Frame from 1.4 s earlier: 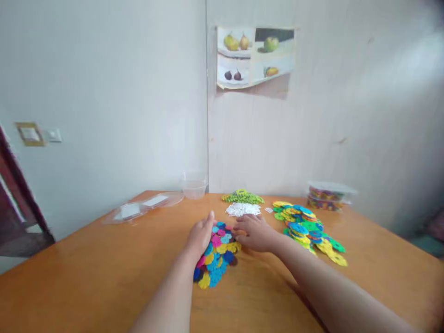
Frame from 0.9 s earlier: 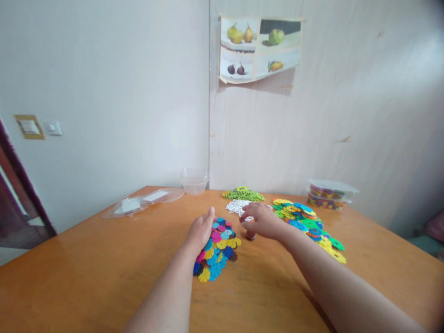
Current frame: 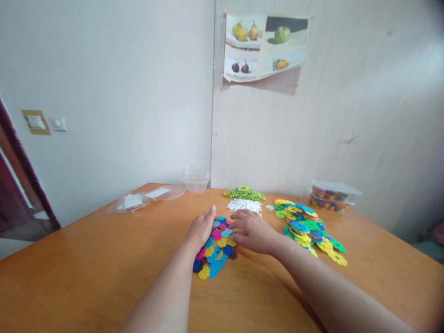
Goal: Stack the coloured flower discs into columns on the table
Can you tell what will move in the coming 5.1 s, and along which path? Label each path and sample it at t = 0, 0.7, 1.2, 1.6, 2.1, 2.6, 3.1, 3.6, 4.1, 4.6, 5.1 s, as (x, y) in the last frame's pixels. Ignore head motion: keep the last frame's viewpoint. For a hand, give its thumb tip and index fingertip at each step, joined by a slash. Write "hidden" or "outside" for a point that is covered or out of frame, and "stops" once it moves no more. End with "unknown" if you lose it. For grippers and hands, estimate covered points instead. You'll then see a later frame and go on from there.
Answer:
light blue flower disc: (226, 234) (225, 232) (231, 220) (231, 219) (248, 219) (250, 230) hidden hidden hidden hidden hidden
yellow flower disc: hidden hidden hidden hidden (232, 241) (232, 241) (225, 241) (238, 224) (251, 230) hidden hidden
left hand: (216, 211)/(219, 220) (216, 210)/(220, 220) (231, 216)/(228, 225) (229, 215)/(228, 225) (224, 211)/(222, 218) unknown
right hand: (233, 236)/(229, 232) (230, 233)/(229, 234) (233, 215)/(232, 222) (229, 225)/(230, 216) (252, 227)/(247, 218) (252, 235)/(248, 224) (226, 247)/(224, 239) (240, 225)/(240, 229) (258, 227)/(261, 230) (244, 231)/(253, 230) (247, 230)/(253, 232)

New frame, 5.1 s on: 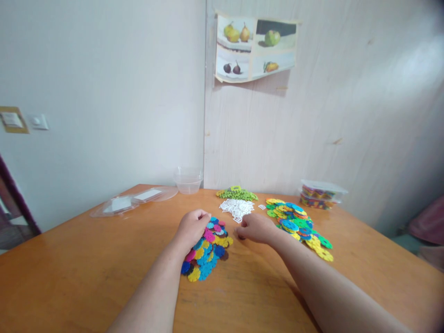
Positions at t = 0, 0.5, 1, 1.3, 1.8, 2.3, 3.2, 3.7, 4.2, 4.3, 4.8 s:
dark blue flower disc: (219, 251) (219, 251) (219, 251) (220, 248) (224, 238) (242, 229) hidden hidden hidden hidden hidden
brown flower disc: (224, 255) (224, 255) (224, 255) (224, 255) (224, 255) (224, 255) (226, 251) (238, 226) (242, 230) (242, 233) hidden
right hand: (239, 230)/(245, 232) (241, 234)/(243, 231) (224, 257)/(223, 247) (225, 256)/(225, 250) (230, 248)/(231, 239) (246, 237)/(247, 228) (226, 260)/(231, 250) (240, 235)/(240, 229) (244, 233)/(244, 225) (242, 231)/(240, 226) (218, 244)/(211, 235)

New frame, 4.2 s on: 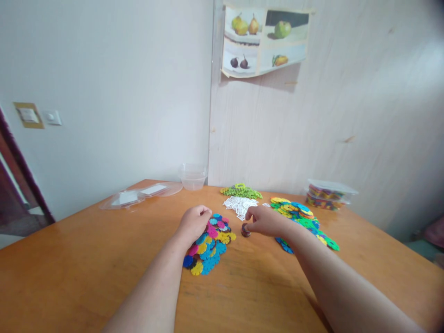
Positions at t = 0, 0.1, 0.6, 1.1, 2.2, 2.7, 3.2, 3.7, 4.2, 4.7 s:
pink flower disc: (212, 231) (212, 231) (212, 231) (212, 231) (246, 225) (246, 225) (246, 226) (246, 226) (246, 227) hidden
pink flower disc: hidden hidden hidden hidden (228, 252) (228, 252) (228, 252) (227, 249) (251, 218) (246, 223)
right hand: (247, 230)/(247, 222) (245, 229)/(244, 223) (221, 240)/(214, 231) (219, 234)/(214, 236) (248, 221)/(255, 223) (245, 236)/(245, 228) (246, 238)/(245, 230) (228, 258)/(234, 252) (253, 225)/(251, 220) (246, 229)/(243, 224)

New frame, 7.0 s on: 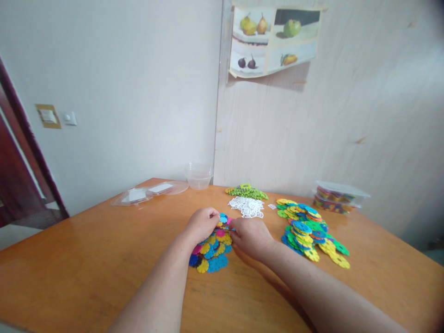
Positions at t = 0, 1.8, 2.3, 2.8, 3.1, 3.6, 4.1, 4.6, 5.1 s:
pale blue flower disc: (230, 230) (254, 224) (253, 225) (253, 222) stops
left hand: (220, 217)/(221, 222) (251, 215)/(259, 219) (247, 212)/(251, 218) (245, 210)/(249, 216) (244, 209)/(250, 213) (244, 209)/(250, 213) (243, 208)/(249, 212) (222, 197)/(227, 203) (226, 228)/(227, 224)
right hand: (233, 231)/(234, 234) (255, 222)/(258, 226) (252, 230)/(253, 232) (251, 228)/(251, 229) (251, 228)/(252, 229) (253, 226)/(253, 227) unknown

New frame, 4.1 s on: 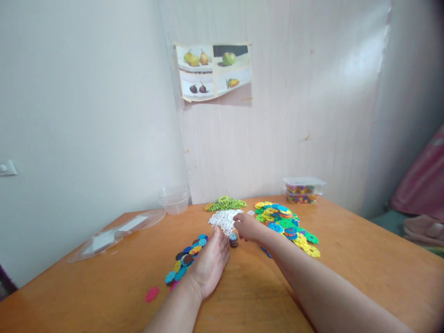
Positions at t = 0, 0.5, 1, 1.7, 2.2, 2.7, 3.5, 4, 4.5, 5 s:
brown flower disc: hidden (216, 260) (216, 260) (222, 257) (225, 261) (225, 261) hidden hidden hidden hidden
yellow flower disc: hidden (219, 254) (219, 254) (219, 254) (219, 254) (219, 254) (223, 261) (228, 256) stops
left hand: (217, 229)/(227, 229) (194, 223)/(202, 226) (204, 254)/(205, 249) (222, 263)/(222, 255) (217, 261)/(221, 253) (217, 249)/(219, 253) (221, 266)/(224, 262) (230, 262)/(228, 260) (205, 259)/(209, 254) (210, 263)/(209, 257)

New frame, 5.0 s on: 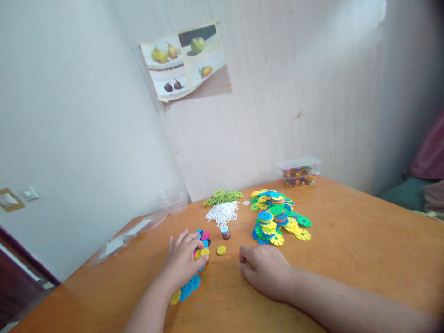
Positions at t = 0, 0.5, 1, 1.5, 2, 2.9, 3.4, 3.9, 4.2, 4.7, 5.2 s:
yellow flower disc: (205, 253) (205, 252) (221, 249) (221, 250) (221, 250) (221, 250) (221, 250) (221, 250) (221, 250) (221, 250) hidden
pink flower disc: hidden hidden hidden hidden hidden (190, 255) (189, 256) (189, 254) (189, 253) (216, 247) (220, 249)
left hand: (203, 257)/(202, 252) (204, 256)/(205, 252) (220, 254)/(219, 250) (204, 256)/(207, 247) (201, 258)/(204, 251) (192, 259)/(191, 257) (190, 259)/(191, 256) unknown

